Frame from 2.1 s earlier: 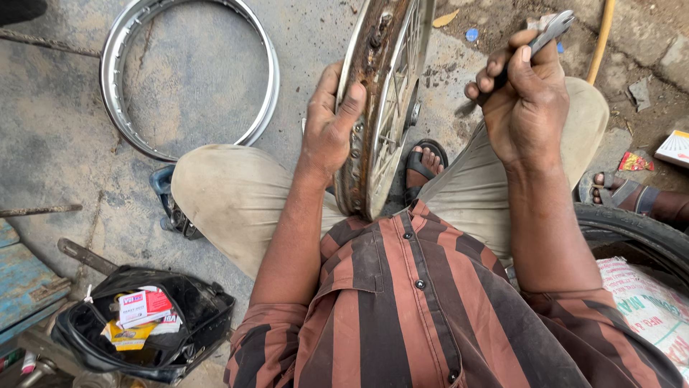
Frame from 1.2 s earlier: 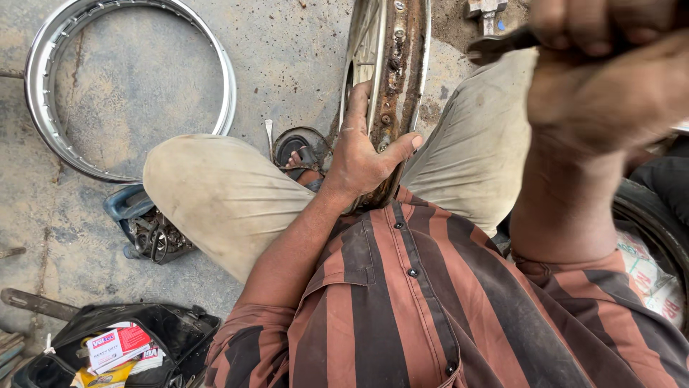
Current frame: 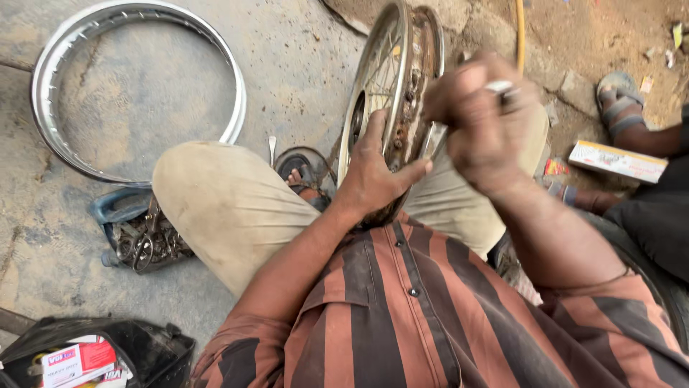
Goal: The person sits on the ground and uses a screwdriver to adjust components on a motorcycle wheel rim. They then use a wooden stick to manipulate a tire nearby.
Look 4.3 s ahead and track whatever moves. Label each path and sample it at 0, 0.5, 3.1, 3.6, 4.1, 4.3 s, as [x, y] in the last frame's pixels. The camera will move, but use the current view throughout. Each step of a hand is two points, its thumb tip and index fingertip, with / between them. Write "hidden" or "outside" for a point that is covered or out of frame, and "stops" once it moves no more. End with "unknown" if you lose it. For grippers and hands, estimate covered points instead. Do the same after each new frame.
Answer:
rusty spoked motorcycle wheel: [396, 102] [388, 81] [385, 127] [387, 126] [401, 122] [413, 125]
flat metal hand tool: [490, 92] [447, 83] hidden hidden [393, 17] [410, 25]
left hand: [436, 152]/[397, 90] [428, 146]/[388, 115] [383, 124]/[385, 119] [388, 132]/[391, 126] [380, 138]/[402, 128] [404, 138]/[410, 129]
right hand: [511, 60]/[489, 92] [439, 80]/[442, 113] unknown

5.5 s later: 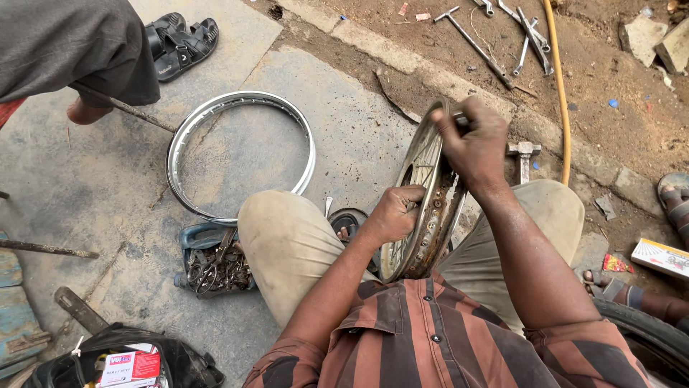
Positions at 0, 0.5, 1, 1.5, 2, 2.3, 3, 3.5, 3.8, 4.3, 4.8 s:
rusty spoked motorcycle wheel: [426, 194] [430, 182] [439, 182] [426, 158] [423, 152] [423, 140] [433, 146] [427, 170] [426, 164] [432, 171] [424, 172]
flat metal hand tool: [461, 120] [431, 151] [403, 180] [379, 206] [387, 183] [556, 191] hidden hidden hidden hidden hidden
red-handled screwdriver: hidden hidden hidden hidden hidden hidden hidden [537, 143] [473, 146] [481, 151] [484, 178]
left hand: [431, 211]/[435, 204] [420, 194]/[408, 173] [404, 175]/[396, 154] [403, 168]/[387, 156] [397, 166]/[376, 159] [392, 163]/[373, 155] [408, 179]/[391, 156] [407, 171]/[410, 165] [446, 175]/[447, 150] [455, 183]/[454, 168] [454, 200]/[453, 184]
right hand: [438, 115]/[457, 131] [422, 197]/[420, 203] [393, 201]/[394, 204] [366, 200]/[373, 209] [373, 180]/[376, 168] [577, 169]/[549, 176] [501, 199]/[513, 190] [546, 155]/[598, 114] [461, 162]/[507, 120] [464, 169]/[516, 133] [480, 190]/[500, 166]

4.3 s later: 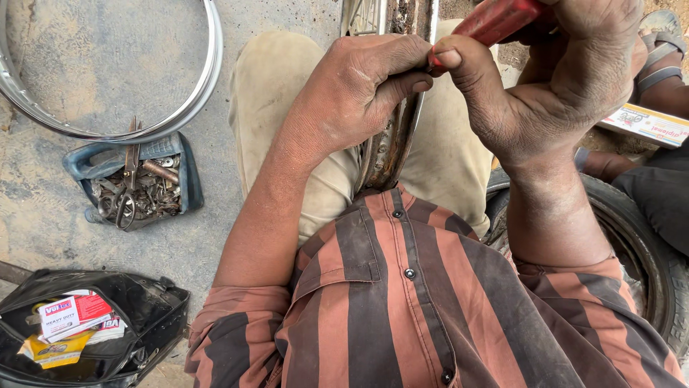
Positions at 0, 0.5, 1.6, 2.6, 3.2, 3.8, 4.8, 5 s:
rusty spoked motorcycle wheel: [396, 81] [383, 83] [371, 71] [371, 71] [371, 71] [371, 71] [374, 81] [376, 84]
red-handled screwdriver: [474, 32] [475, 78] hidden [396, 112] [442, 102] [483, 88] [416, 114] [413, 128]
left hand: [431, 85]/[431, 61] [429, 111]/[429, 86] [451, 140]/[451, 143] [338, 127]/[328, 122] [348, 132]/[346, 118] [383, 137]/[373, 129] [399, 127]/[406, 100] [403, 129]/[405, 106]
right hand: [446, 65]/outside [468, 102]/[505, 62] [627, 28]/outside [463, 89]/[447, 75] [497, 93]/[503, 71] [521, 78]/[547, 49] [396, 156]/[404, 98] [411, 175]/[415, 112]

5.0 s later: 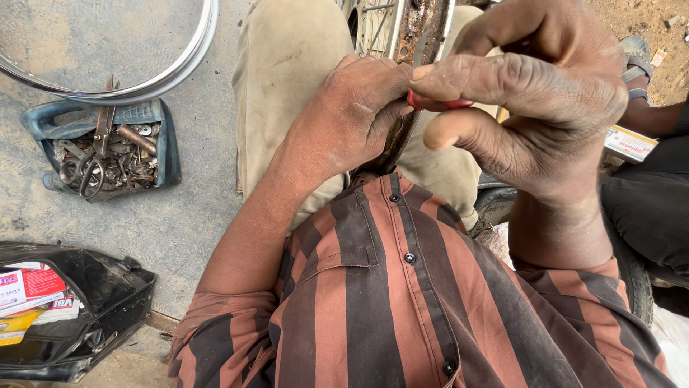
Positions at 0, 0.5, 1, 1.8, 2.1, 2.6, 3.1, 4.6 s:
rusty spoked motorcycle wheel: [407, 43] [411, 38] [425, 43] [424, 43] [423, 47] [434, 43] [419, 40] [404, 87]
red-handled screwdriver: [431, 101] [458, 85] [461, 115] [456, 140] [439, 115] [441, 108] hidden [446, 86]
left hand: [415, 106]/[421, 81] [445, 113]/[427, 88] [446, 131]/[455, 93] [473, 138]/[452, 76] [448, 149]/[446, 106] [454, 133]/[455, 85] [470, 121]/[464, 78] [445, 104]/outside
right hand: [429, 145]/[441, 79] [424, 111]/[440, 74] [446, 157]/[468, 103] [473, 138]/[442, 121] [466, 183]/[456, 129] [505, 126]/[475, 102] [482, 125]/[478, 98] [475, 114]/[460, 69]

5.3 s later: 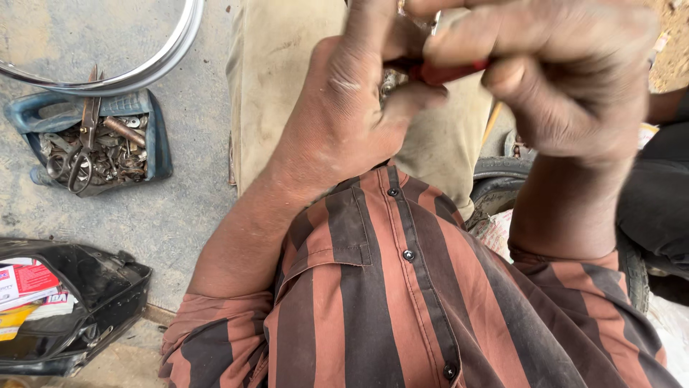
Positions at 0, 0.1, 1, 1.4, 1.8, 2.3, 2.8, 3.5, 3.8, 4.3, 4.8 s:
rusty spoked motorcycle wheel: [395, 78] [416, 30] [404, 24] [403, 24] [399, 25] [401, 25] [403, 30] [402, 12] outside outside [447, 7]
red-handled screwdriver: [444, 72] [425, 85] [473, 58] [467, 82] [465, 78] [463, 75] [452, 81] [458, 111] [435, 110] [464, 102] hidden
left hand: [436, 100]/outside [438, 106]/outside [446, 114]/[441, 47] [435, 120]/[442, 56] [444, 107]/[443, 51] [441, 101]/[453, 52] [434, 111]/[451, 62] [415, 125]/[428, 85] [431, 120]/[427, 59] [431, 110]/[370, 73] [428, 131]/[416, 95]
right hand: [481, 124]/[457, 72] [485, 132]/[460, 77] [467, 93]/[458, 61] [471, 108]/[462, 65] [491, 96]/[463, 52] [466, 80]/[470, 41] [452, 107]/[459, 57] [408, 145]/[379, 85] [420, 164]/[413, 108] [453, 157]/[417, 98] [379, 250]/[387, 128]

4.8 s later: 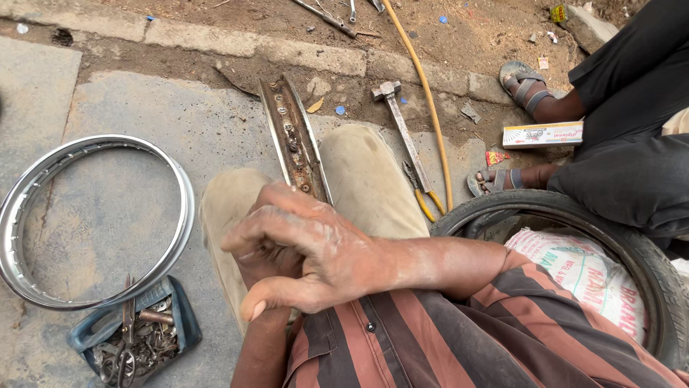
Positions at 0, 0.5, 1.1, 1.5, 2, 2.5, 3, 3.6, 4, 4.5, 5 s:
rusty spoked motorcycle wheel: [296, 151] [279, 146] [272, 148] [280, 157] [276, 154] [276, 144] [286, 158] [275, 168] stops
red-handled screwdriver: hidden hidden [285, 197] hidden hidden hidden hidden hidden [285, 219] hidden hidden
left hand: [318, 223]/[303, 203] [306, 201]/[303, 185] [311, 208]/[301, 182] [303, 206]/[309, 181] [306, 227]/[308, 200] [314, 219]/[304, 204] [323, 239]/[322, 210] [307, 213]/[304, 181] [308, 215]/[309, 173] [313, 216]/[314, 180] [318, 217]/[317, 176]
right hand: [255, 319]/[246, 242] [229, 292]/[237, 239] [259, 268]/[247, 218] [289, 253]/[310, 211] [248, 272]/[273, 223] [278, 310]/[285, 264] [281, 353]/[268, 308] [293, 296]/[281, 211] [295, 284]/[285, 211] [281, 259]/[279, 216] [285, 258]/[282, 218]

